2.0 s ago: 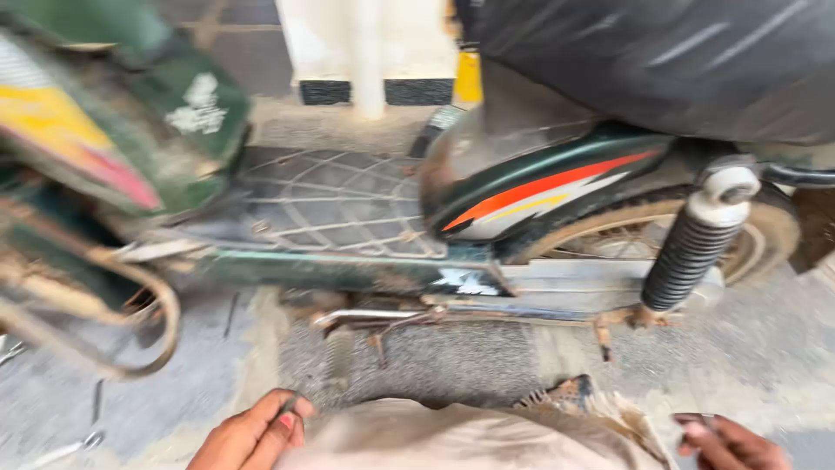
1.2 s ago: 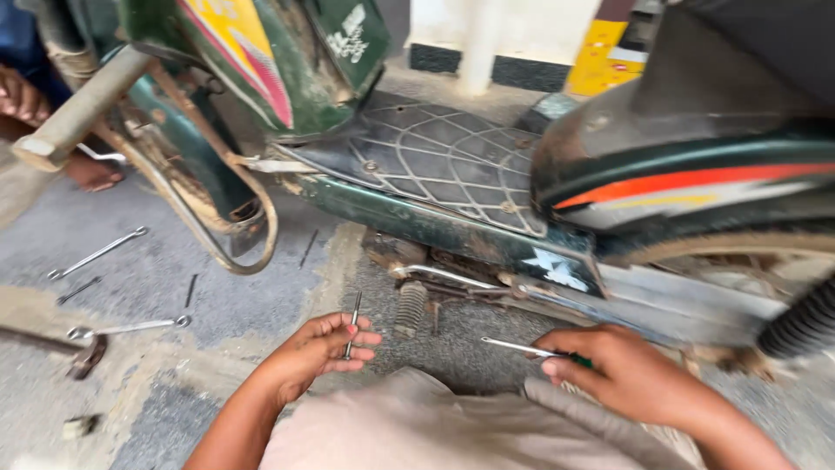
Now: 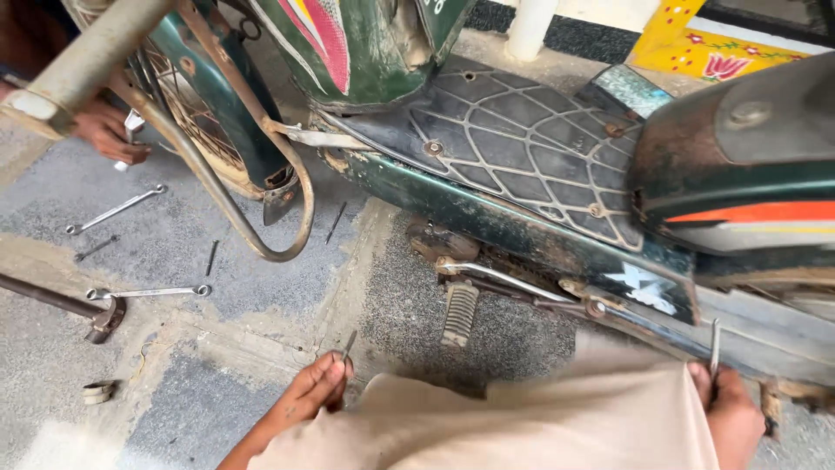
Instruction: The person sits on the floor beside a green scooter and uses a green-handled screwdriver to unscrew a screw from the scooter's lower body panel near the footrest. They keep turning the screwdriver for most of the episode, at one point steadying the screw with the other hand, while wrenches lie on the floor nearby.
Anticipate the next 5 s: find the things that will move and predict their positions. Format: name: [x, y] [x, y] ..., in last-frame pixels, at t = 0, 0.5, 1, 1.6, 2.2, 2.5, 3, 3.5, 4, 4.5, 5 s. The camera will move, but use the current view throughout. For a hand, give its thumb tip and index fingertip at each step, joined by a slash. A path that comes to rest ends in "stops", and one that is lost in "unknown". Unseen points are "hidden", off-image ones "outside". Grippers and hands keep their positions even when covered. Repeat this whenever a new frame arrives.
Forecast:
green-handled screwdriver: [714, 372] [664, 372] [647, 404] [542, 387] [553, 394] [543, 394] [480, 360] [400, 338] [395, 334] [400, 320] [395, 316]
long metal screw: [348, 347] [389, 297] [428, 249] [426, 243] stops
left hand: [340, 369]/[350, 381] [324, 273]/[321, 267] [416, 269]/[421, 275] [418, 259]/[430, 264] [422, 246]/[431, 254] [422, 241]/[432, 250] [418, 254]/[427, 265] [370, 258]/[384, 262] [365, 284]/[377, 280] stops
right hand: [689, 369]/[698, 387] [665, 379]/[684, 381] [637, 407]/[632, 387] [546, 395]/[532, 373] [556, 404]/[536, 379] [549, 400]/[524, 382] [491, 388]/[472, 356] [392, 345]/[398, 321] [389, 337]/[396, 315] [393, 324]/[398, 306] [386, 318]/[392, 301]

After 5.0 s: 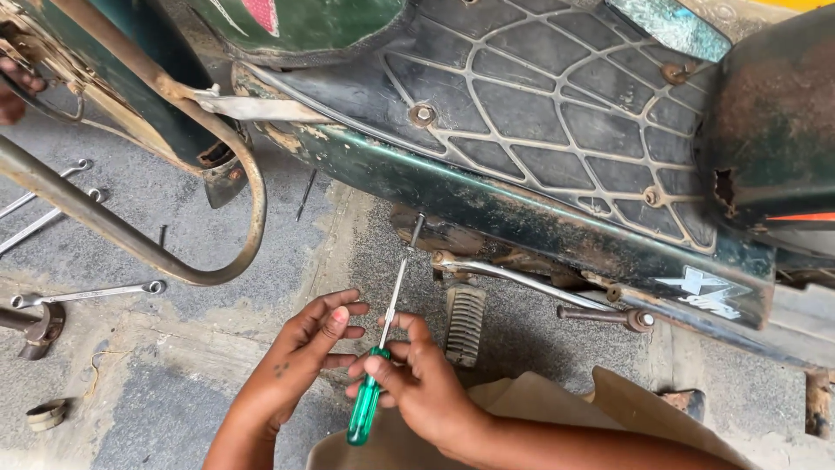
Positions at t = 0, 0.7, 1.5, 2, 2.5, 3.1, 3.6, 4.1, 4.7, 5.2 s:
green-handled screwdriver: [381, 350] [391, 322] [385, 326] [395, 356] [407, 351] [402, 341] [400, 339] [399, 342] [395, 337] [397, 335]
long metal screw: [416, 231] [416, 231] [411, 226] [412, 255] [418, 244] [423, 240] [423, 236] [422, 238] [414, 233] [423, 234]
left hand: [340, 311]/[358, 299] [339, 323]/[356, 308] [350, 376]/[372, 379] [373, 379]/[374, 370] [385, 365]/[379, 358] [364, 361]/[357, 340] [363, 367]/[379, 339] [384, 364]/[379, 329] [372, 369]/[377, 348] [356, 370]/[375, 348]
right hand: [368, 358]/[375, 326] [383, 330]/[389, 297] [384, 342]/[402, 296] outside/[399, 464] outside/[416, 454] [408, 466]/[393, 432] [399, 462]/[382, 444] outside/[374, 457] [395, 467]/[388, 453] [387, 454]/[383, 440]

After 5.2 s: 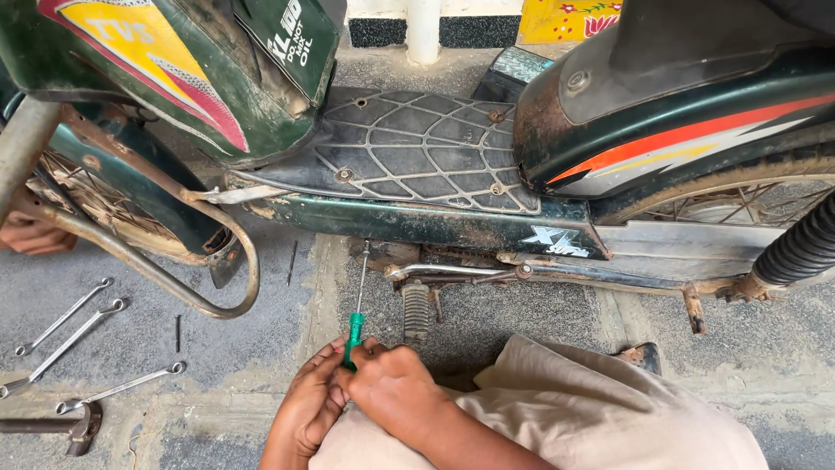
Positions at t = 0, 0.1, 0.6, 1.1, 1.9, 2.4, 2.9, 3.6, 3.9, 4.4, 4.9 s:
left hand: [336, 349]/[350, 337] [341, 350]/[350, 331] [336, 342]/[344, 326] [343, 351]/[345, 334] [339, 338]/[348, 333] [346, 342]/[348, 333] [347, 338]/[350, 329] [350, 341]/[343, 325] [360, 342]/[332, 312] [373, 351]/[350, 287] [329, 354]/[355, 368]
right hand: [357, 382]/[353, 375] [360, 382]/[356, 374] [355, 384]/[346, 379] [361, 388]/[350, 389] [361, 377]/[356, 371] [366, 381]/[359, 378] [358, 383]/[352, 367] [353, 393]/[344, 363] [363, 340]/[367, 336] [366, 317]/[366, 334] [365, 312]/[365, 324]

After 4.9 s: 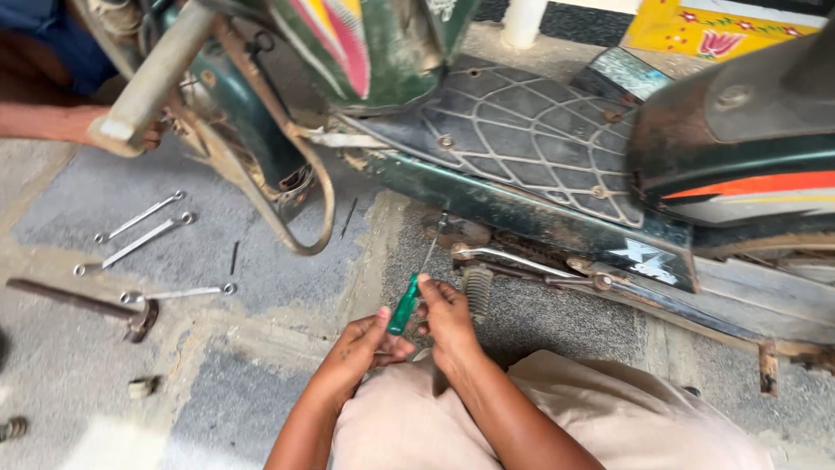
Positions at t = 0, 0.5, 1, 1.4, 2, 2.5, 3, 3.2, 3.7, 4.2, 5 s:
left hand: [379, 311]/[398, 331] [406, 320]/[416, 325] [415, 340]/[397, 326] [401, 332]/[414, 337] [422, 348]/[402, 333] [413, 342]/[404, 336] [404, 336]/[409, 337] [402, 339]/[405, 332] [412, 338]/[403, 321] [410, 340]/[386, 310] [411, 339]/[381, 299]
right hand: [420, 279]/[416, 291] [428, 285]/[413, 298] [404, 305]/[407, 314] [412, 304]/[409, 310] [409, 309]/[414, 312] [408, 309]/[409, 310] [410, 316]/[410, 312] [411, 314]/[407, 312] [414, 306]/[414, 308] [401, 311]/[412, 307] [399, 313]/[421, 296]

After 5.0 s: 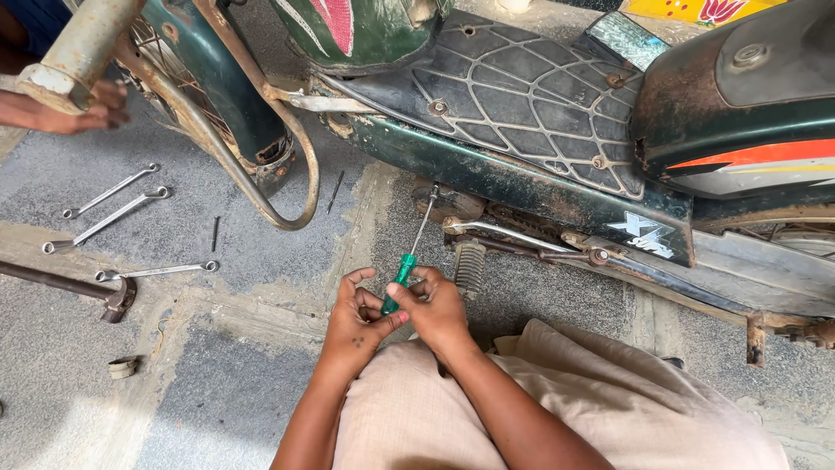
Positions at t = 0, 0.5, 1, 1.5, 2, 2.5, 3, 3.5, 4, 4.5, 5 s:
green-handled screwdriver: [410, 257] [409, 258] [412, 256] [410, 256] [411, 255] [411, 257] [409, 256] [411, 255] [410, 254] [420, 254] [435, 261]
left hand: [404, 315]/[372, 273] [391, 304]/[377, 279] [400, 307]/[376, 279] [386, 299]/[373, 283] [389, 296]/[377, 279] [409, 311]/[376, 272] [386, 300]/[379, 284] [402, 310]/[370, 278] [392, 305]/[381, 290] [408, 311]/[387, 285] [414, 248]/[407, 235]
right hand: [391, 288]/[414, 271] [401, 288]/[403, 273] [398, 285]/[398, 280] [401, 285]/[395, 277] [403, 282]/[402, 276] [393, 283]/[404, 270] [401, 286]/[398, 270] [398, 280]/[399, 275] [403, 279]/[396, 276] [411, 271]/[403, 266] [428, 272]/[442, 250]

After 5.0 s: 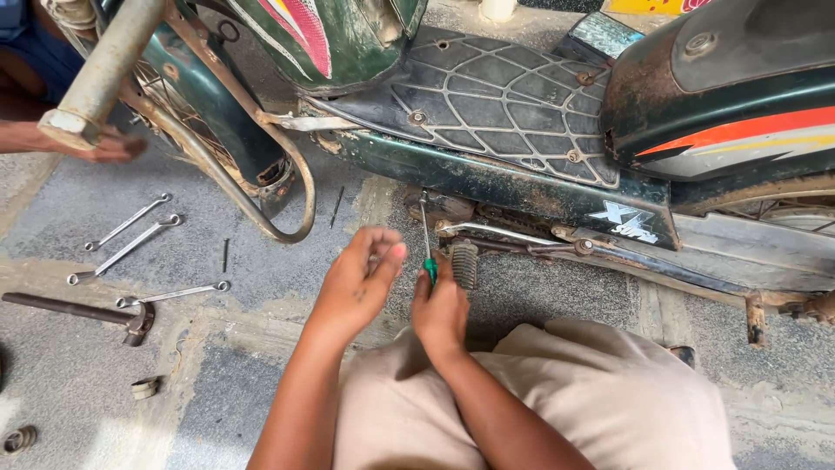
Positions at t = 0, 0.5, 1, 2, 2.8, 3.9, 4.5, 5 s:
green-handled screwdriver: [429, 264] [418, 260] [408, 261] [415, 260] [409, 258] [406, 258] [413, 267] [413, 261]
left hand: [400, 250]/[395, 239] [401, 261]/[395, 256] [397, 249]/[403, 252] [420, 248]/[423, 251] [417, 249]/[410, 252] [408, 265]/[409, 265] [417, 260]/[414, 279] [430, 271]/[404, 267]
right hand: [423, 274]/[435, 252] [414, 264]/[405, 261] [414, 261]/[398, 257] [420, 332]/[422, 278] [387, 318]/[415, 275] [384, 309]/[385, 326] [403, 301]/[413, 298] [398, 312]/[414, 297]

